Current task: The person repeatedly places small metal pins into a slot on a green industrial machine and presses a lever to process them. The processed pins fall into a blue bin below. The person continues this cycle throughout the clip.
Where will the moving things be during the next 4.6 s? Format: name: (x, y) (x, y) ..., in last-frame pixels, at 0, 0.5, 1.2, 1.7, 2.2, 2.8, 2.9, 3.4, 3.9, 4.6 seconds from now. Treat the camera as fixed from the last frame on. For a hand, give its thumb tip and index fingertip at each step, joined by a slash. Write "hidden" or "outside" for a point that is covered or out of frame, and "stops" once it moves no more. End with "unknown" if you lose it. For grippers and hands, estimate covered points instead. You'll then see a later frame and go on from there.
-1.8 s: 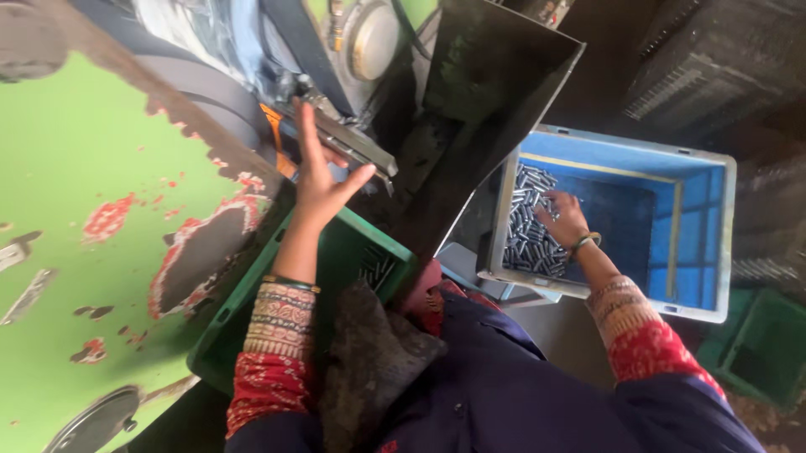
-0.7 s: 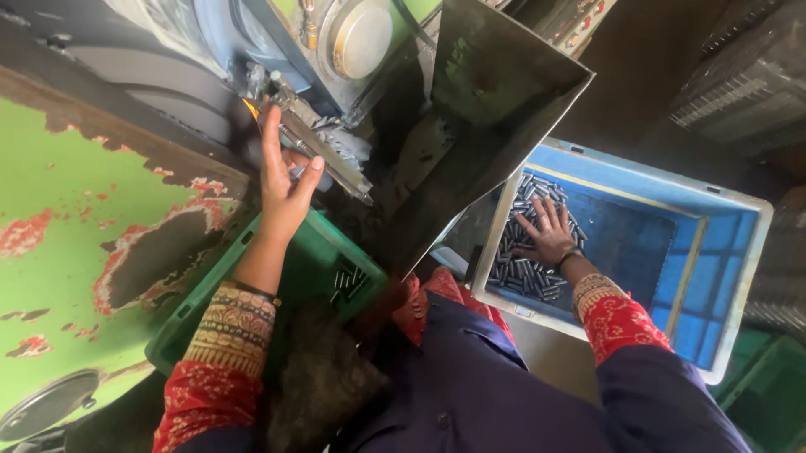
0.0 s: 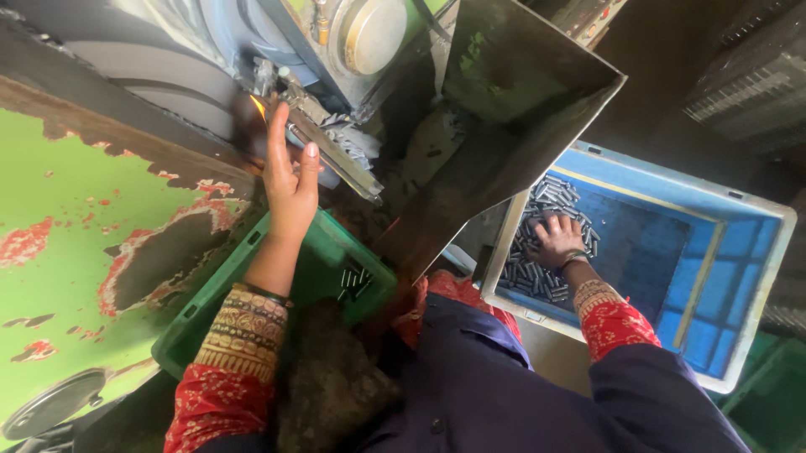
handful of small metal pins: (549, 224) (547, 225) (551, 232) (543, 254) (427, 249) (360, 247) (364, 251) (376, 229) (358, 257) (343, 249)
left hand: (313, 145)/(282, 106) (303, 141)/(277, 107) (290, 153)/(267, 119) (294, 159)/(264, 122) (319, 177)/(258, 118) (320, 175)/(262, 114) (320, 173)/(260, 113) (344, 216)/(257, 119) (322, 171)/(271, 114) (330, 182)/(262, 115)
right hand: (526, 254)/(531, 218) (526, 251)/(527, 221) (530, 216)/(538, 212) (554, 228)/(541, 218) (436, 229)/(416, 227) (364, 228)/(347, 221) (364, 229)/(350, 217) (369, 205)/(374, 205) (369, 228)/(343, 230) (343, 229)/(318, 222)

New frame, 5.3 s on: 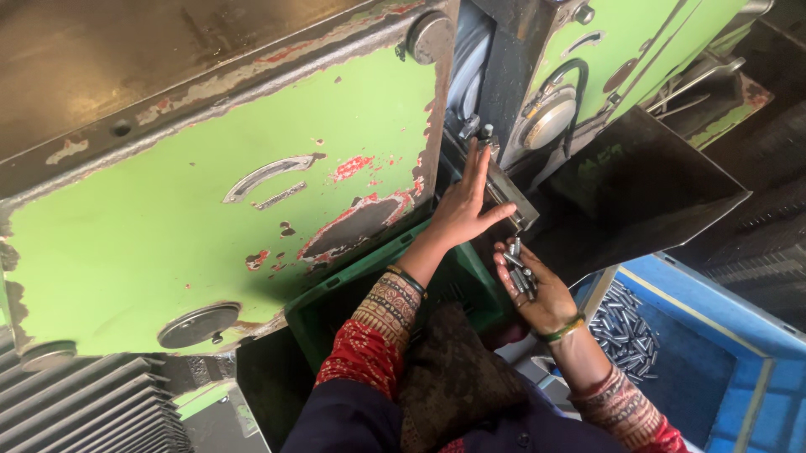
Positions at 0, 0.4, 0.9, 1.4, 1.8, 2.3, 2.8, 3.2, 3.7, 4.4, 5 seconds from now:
left hand: (513, 207)/(482, 144) (515, 227)/(482, 144) (515, 212)/(486, 145) (511, 202)/(485, 146) (517, 214)/(484, 144) (513, 208)/(485, 145) (515, 209)/(485, 144) (510, 201)/(485, 144) (514, 213)/(485, 145) (516, 223)/(487, 146) (511, 202)/(488, 146)
right hand: (526, 251)/(509, 240) (535, 240)/(525, 232) (531, 261)/(520, 246) (533, 234)/(526, 228) (529, 260)/(512, 248) (533, 236)/(528, 234) (529, 262)/(515, 247) (534, 235)/(525, 232) (529, 258)/(517, 252) (529, 236)/(527, 234) (535, 239)/(530, 235)

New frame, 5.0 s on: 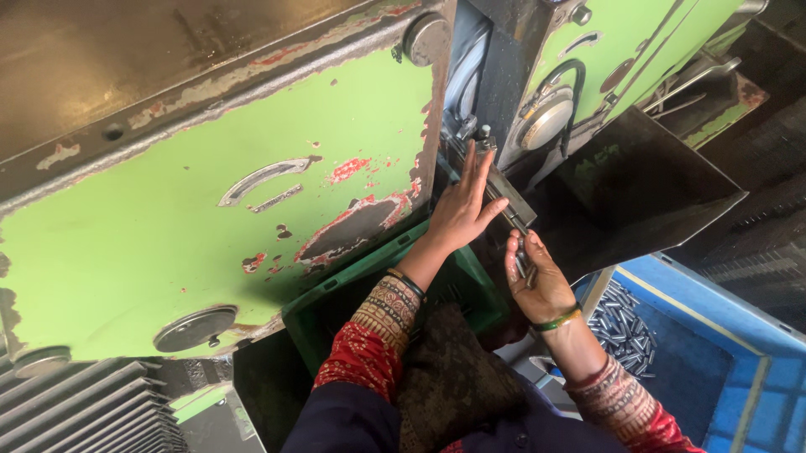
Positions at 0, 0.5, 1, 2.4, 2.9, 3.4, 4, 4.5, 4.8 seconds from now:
handful of small metal pins: (523, 262) (506, 276) (516, 260) (506, 266) (515, 251) (518, 258) (517, 229) hidden hidden
left hand: (509, 203)/(486, 147) (509, 209)/(484, 147) (513, 222)/(483, 147) (507, 206)/(483, 149) (510, 217)/(484, 148) (515, 226)/(484, 147) (505, 198)/(483, 147) (517, 232)/(487, 144) (511, 220)/(485, 147)
right hand: (533, 239)/(528, 235) (514, 260)/(502, 248) (528, 233)/(521, 235) (516, 269)/(503, 249) (526, 247)/(524, 243) (527, 247)/(520, 239) (532, 235)/(529, 230) (526, 236)/(526, 236) (604, 288)/(595, 285)

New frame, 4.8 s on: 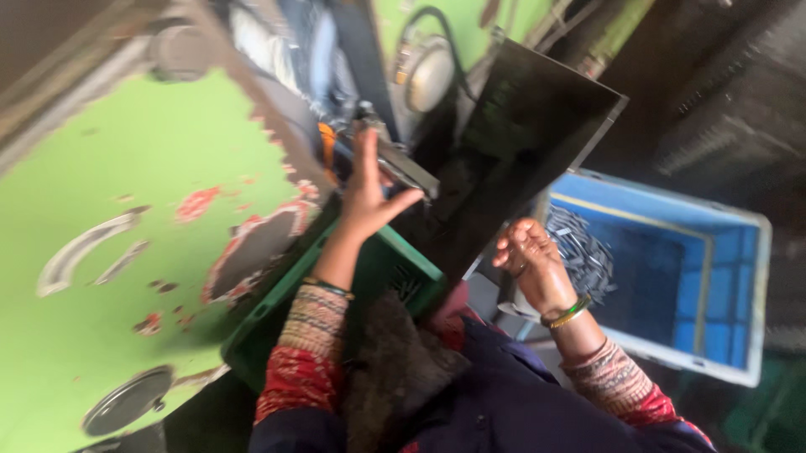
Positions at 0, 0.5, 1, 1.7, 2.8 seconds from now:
left hand: (418, 194)/(367, 129) (411, 183)/(370, 130) (404, 178)/(370, 134) (392, 158)/(370, 128) (389, 157)/(367, 128)
right hand: (523, 234)/(516, 234) (554, 276)/(565, 244) (540, 242)/(546, 204) (537, 286)/(537, 243) (540, 259)/(542, 244)

